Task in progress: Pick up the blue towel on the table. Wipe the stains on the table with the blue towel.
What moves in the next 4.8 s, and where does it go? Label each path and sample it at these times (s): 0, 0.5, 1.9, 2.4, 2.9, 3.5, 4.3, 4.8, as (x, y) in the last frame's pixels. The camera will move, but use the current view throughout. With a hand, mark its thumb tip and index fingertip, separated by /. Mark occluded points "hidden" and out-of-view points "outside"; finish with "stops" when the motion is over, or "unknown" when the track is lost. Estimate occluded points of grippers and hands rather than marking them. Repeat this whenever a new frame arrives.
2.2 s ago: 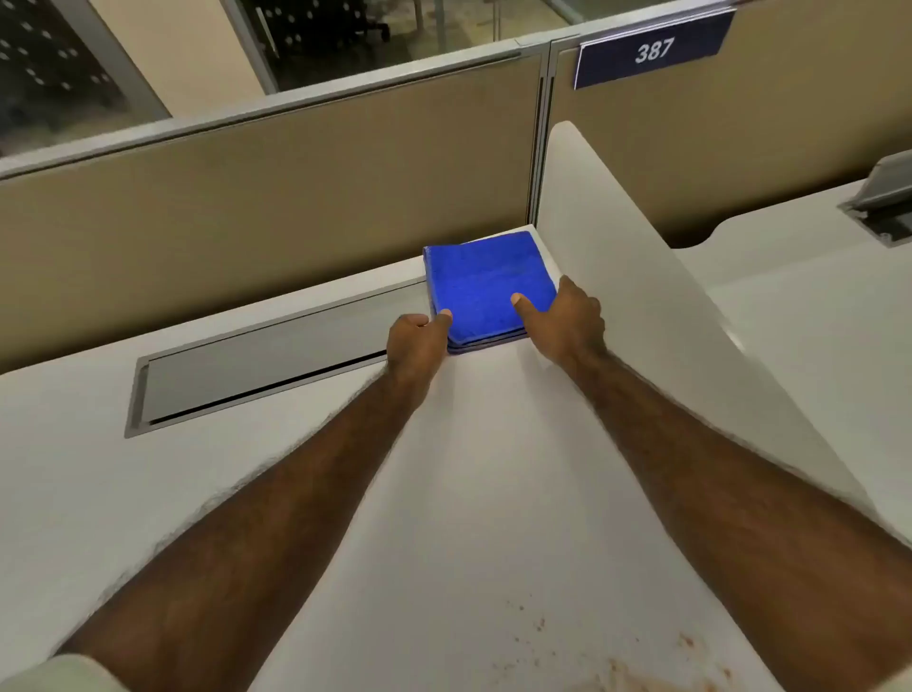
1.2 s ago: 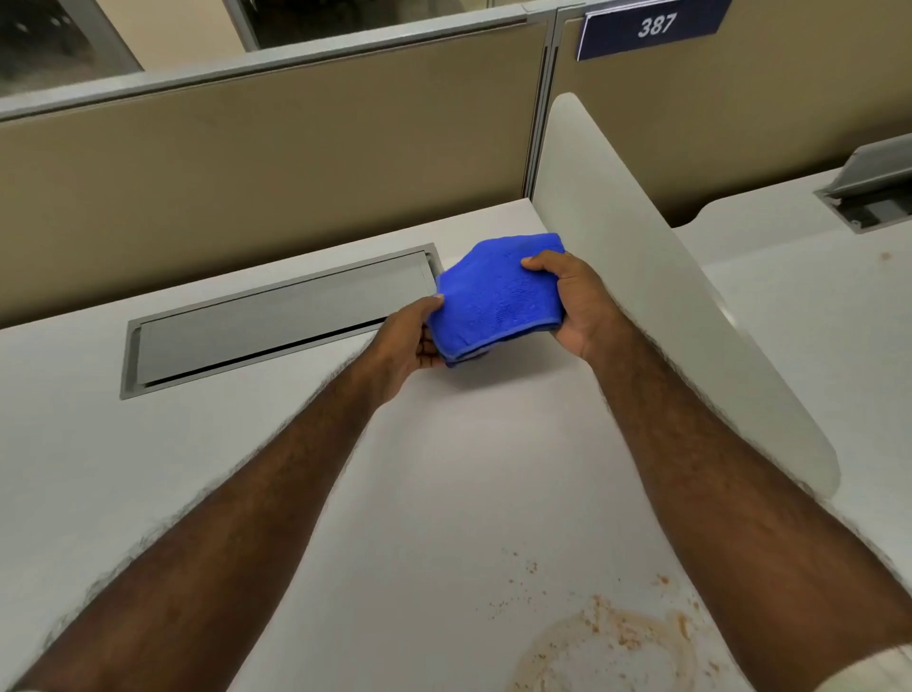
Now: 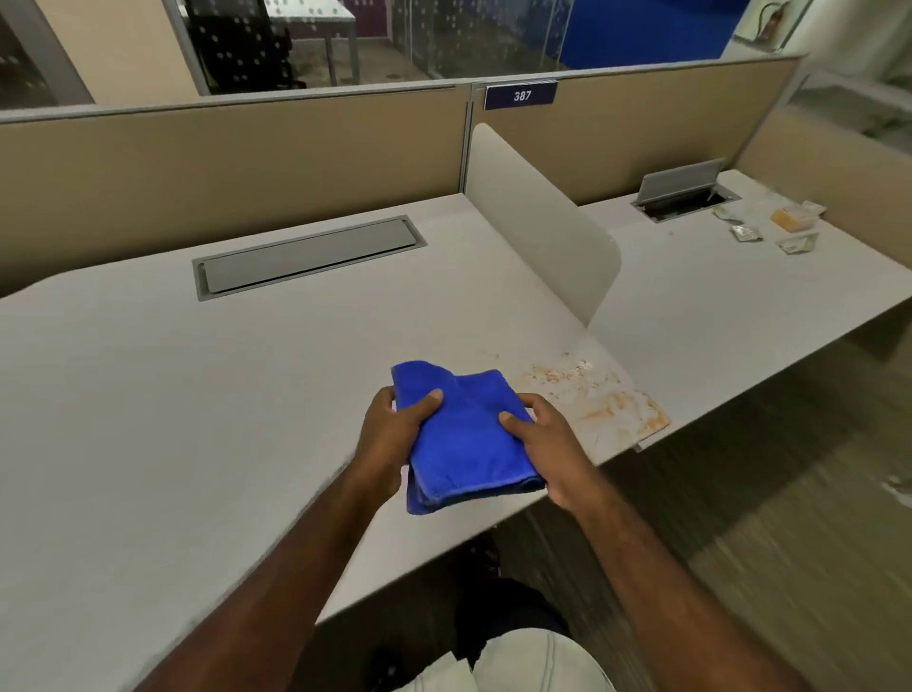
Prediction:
blue towel: (465, 437) (481, 464) (506, 351) (467, 435) (508, 321) (472, 401) (517, 278) (488, 348)
left hand: (444, 393)/(431, 389) (417, 446)/(398, 436) (376, 409)/(367, 384) (375, 409)/(366, 384) (377, 409)/(368, 384) (385, 396)/(370, 374) (385, 408)/(364, 384) (385, 405)/(364, 383)
right hand: (500, 413)/(500, 402) (516, 429)/(524, 406) (492, 346)/(503, 324) (443, 464)/(437, 423) (492, 319)/(500, 302) (444, 422)/(442, 382) (502, 279)/(505, 266) (479, 353)/(466, 345)

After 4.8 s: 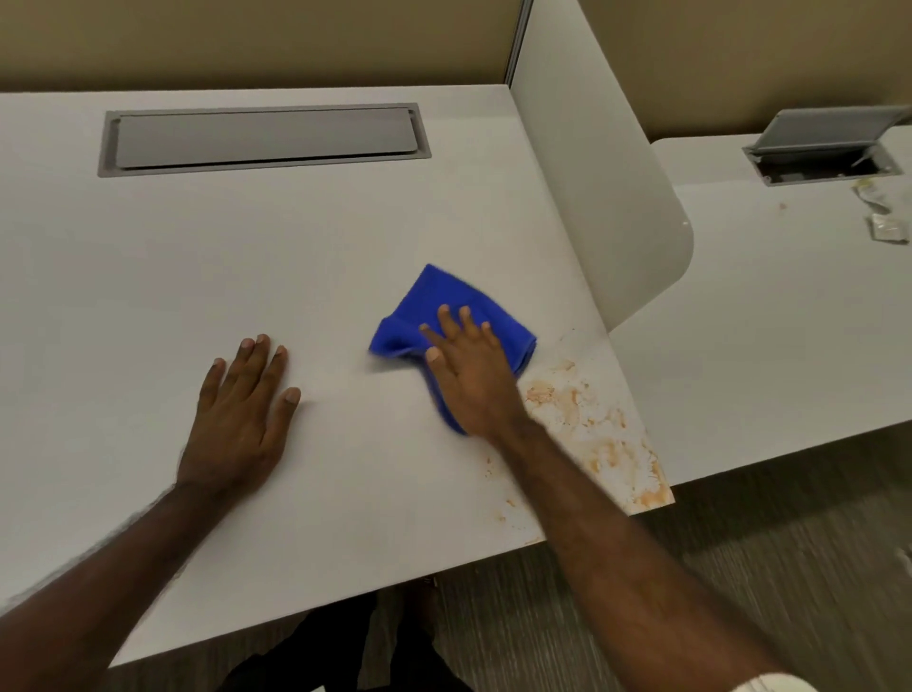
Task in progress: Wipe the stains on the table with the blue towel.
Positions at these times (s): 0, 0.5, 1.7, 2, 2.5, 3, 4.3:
blue towel: (455, 340) (415, 364) (526, 322) (458, 425) (474, 401) (479, 406) (488, 428)
left hand: (286, 393)/(274, 350) (284, 393)/(275, 350) (326, 393)/(301, 347) (345, 408)/(323, 359) (344, 408)/(323, 361) (344, 408)/(324, 360) (351, 410)/(329, 357)
right hand: (436, 348)/(430, 325) (388, 357)/(409, 316) (499, 311)/(510, 285) (429, 429)/(434, 388) (453, 391)/(454, 356) (453, 404)/(452, 373) (482, 408)/(487, 374)

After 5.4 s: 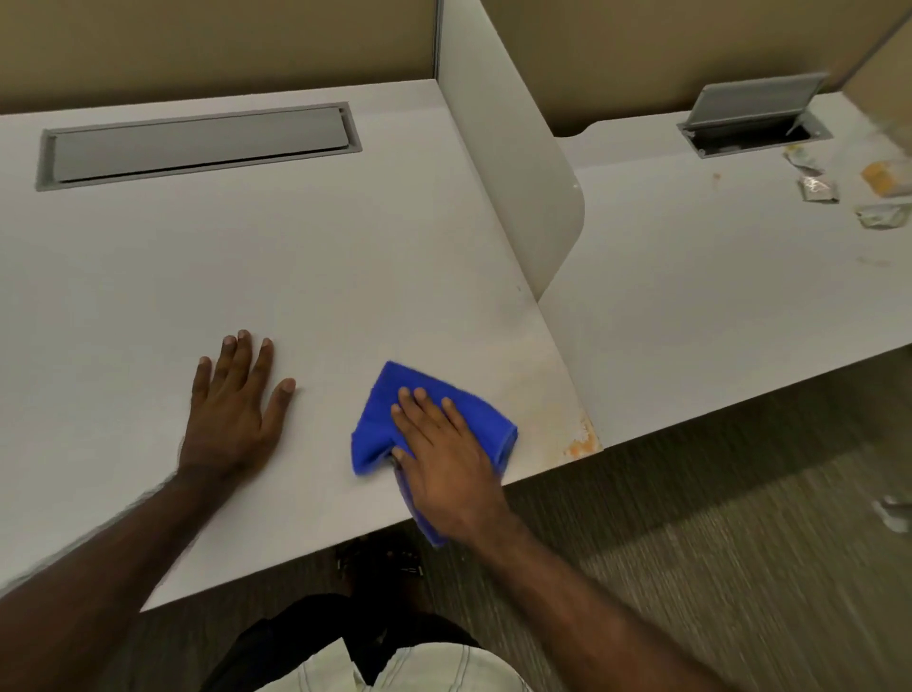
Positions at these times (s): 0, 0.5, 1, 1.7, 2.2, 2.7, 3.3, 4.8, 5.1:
blue towel: (432, 438) (440, 244) (516, 363) (430, 442) (424, 379) (489, 301) (427, 377) (433, 446) (491, 386)
left hand: (283, 385)/(260, 342) (280, 384)/(259, 341) (281, 384)/(258, 341) (280, 384)/(258, 343) (278, 385)/(257, 342) (280, 385)/(259, 341) (201, 406)/(177, 369) (339, 379)/(303, 351) (384, 392)/(347, 356)
right hand: (406, 451)/(406, 410) (422, 233)/(427, 212) (494, 353)/(498, 323) (413, 454)/(423, 404) (396, 383)/(411, 344) (453, 288)/(475, 266) (401, 372)/(413, 329) (407, 480)/(400, 424) (476, 388)/(467, 346)

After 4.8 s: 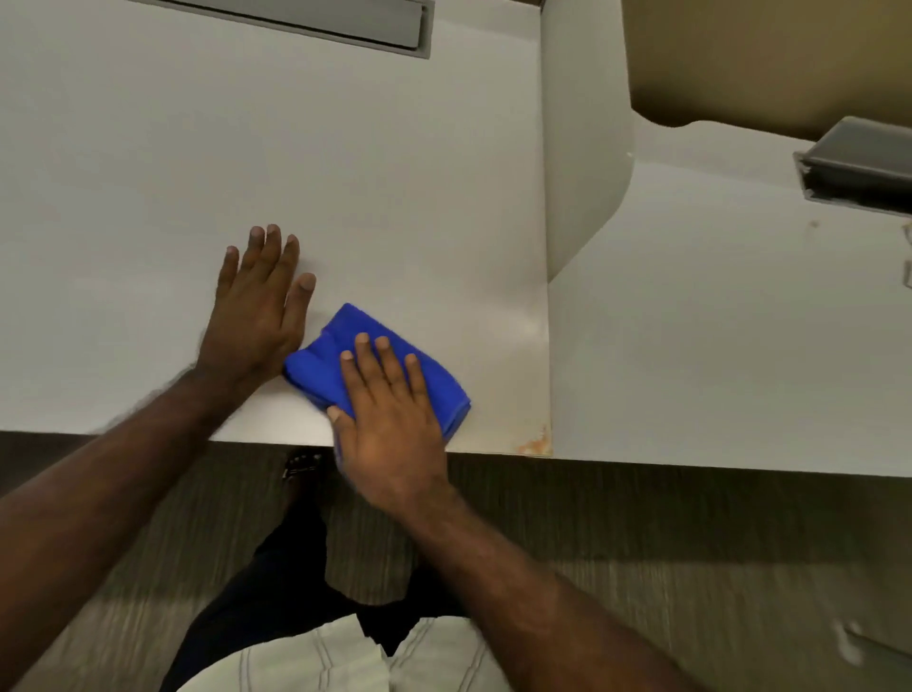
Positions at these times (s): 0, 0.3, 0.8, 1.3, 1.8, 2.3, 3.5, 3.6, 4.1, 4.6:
blue towel: (376, 385) (464, 349) (513, 337) (494, 394) (433, 347) (496, 315) (500, 312) (479, 378) (425, 315) (484, 402)
left hand: (302, 280)/(282, 240) (347, 312)/(326, 262) (354, 320)/(338, 270) (354, 320)/(337, 271) (343, 317)/(334, 272) (273, 333)/(260, 283) (285, 331)/(250, 281) (289, 331)/(250, 280) (288, 332)/(252, 282) (397, 362)/(364, 334)
right hand: (335, 408)/(352, 351) (446, 344)/(455, 298) (496, 344)/(499, 302) (479, 388)/(489, 345) (402, 344)/(423, 303) (463, 297)/(497, 270) (475, 319)/(494, 281) (452, 379)/(469, 332) (413, 314)/(413, 270) (465, 415)/(458, 365)

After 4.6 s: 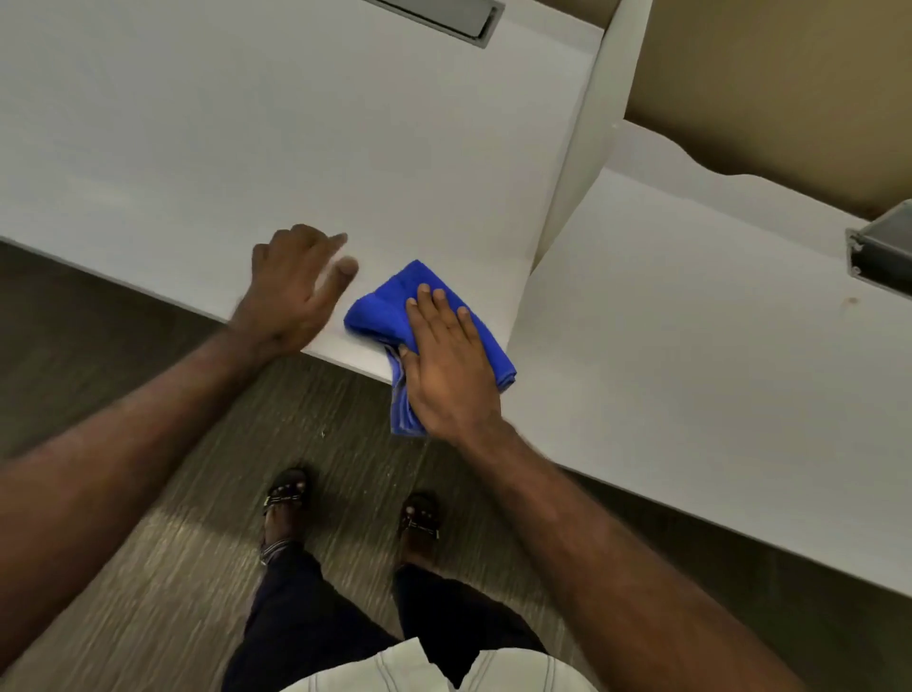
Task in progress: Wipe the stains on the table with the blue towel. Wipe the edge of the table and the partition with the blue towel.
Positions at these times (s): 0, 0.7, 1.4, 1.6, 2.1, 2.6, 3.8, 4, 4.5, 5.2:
blue towel: (429, 340) (455, 378) (565, 519) (597, 492) (619, 412) (509, 374) (489, 420) (516, 391) (453, 432) (471, 408)
left hand: (348, 263)/(338, 248) (452, 338)/(438, 334) (591, 621)/(605, 576) (581, 527)/(574, 491) (485, 312)/(486, 267) (476, 306)/(480, 265) (478, 303)/(479, 265) (480, 305)/(478, 267) (406, 296)/(417, 258) (391, 295)/(407, 260)
right hand: (405, 343)/(415, 298) (491, 417)/(490, 381) (676, 531)/(578, 483) (686, 492)/(615, 451) (630, 402)/(604, 414) (491, 398)/(489, 366) (471, 447)/(467, 415) (513, 387)/(490, 423) (414, 425)/(422, 412) (465, 399)/(501, 403)

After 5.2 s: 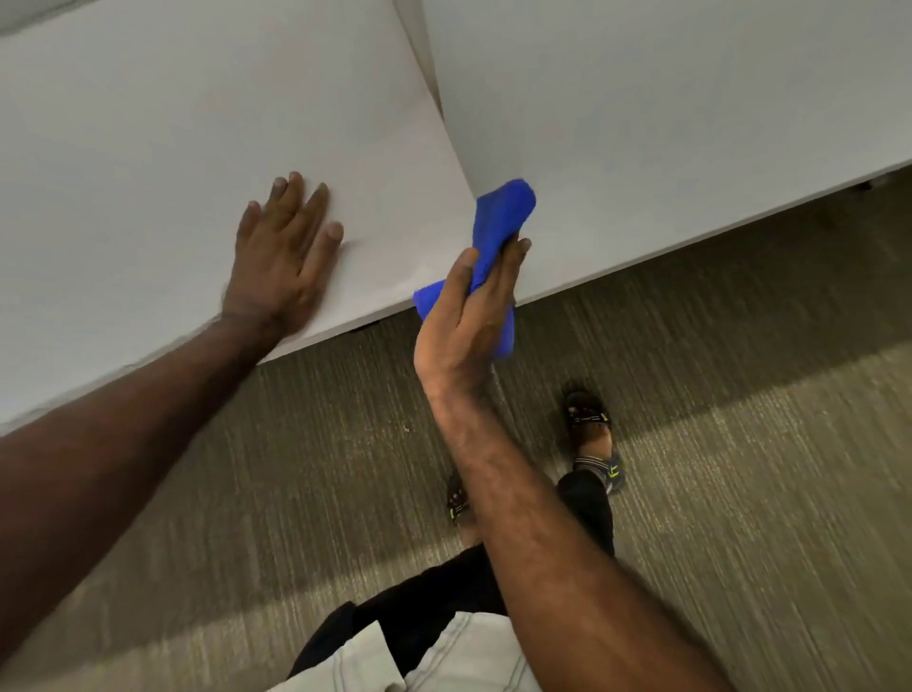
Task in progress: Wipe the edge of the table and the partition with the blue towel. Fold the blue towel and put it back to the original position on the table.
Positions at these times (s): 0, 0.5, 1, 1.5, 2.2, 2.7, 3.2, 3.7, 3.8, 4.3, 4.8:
blue towel: (482, 264) (429, 194) (402, 150) (291, 252) (318, 3) (389, 199) (290, 37) (204, 240) (243, 227) (367, 207) (356, 244)
left hand: (327, 227)/(316, 187) (293, 215)/(279, 172) (178, 257)/(151, 221) (167, 255)/(153, 218) (172, 255)/(150, 216) (180, 255)/(148, 216) (177, 252)/(140, 214) (81, 253)/(69, 255) (102, 251)/(90, 258) (204, 230)/(236, 286) (316, 218)/(309, 208)
right hand: (466, 255)/(506, 240) (343, 228)/(365, 175) (357, 173)/(363, 126) (290, 302)/(257, 252) (286, 22)/outside (369, 249)/(361, 180) (237, 69)/(257, 30) (210, 306)/(155, 267) (257, 275)/(201, 237) (299, 288)/(316, 205) (337, 216)/(327, 131)

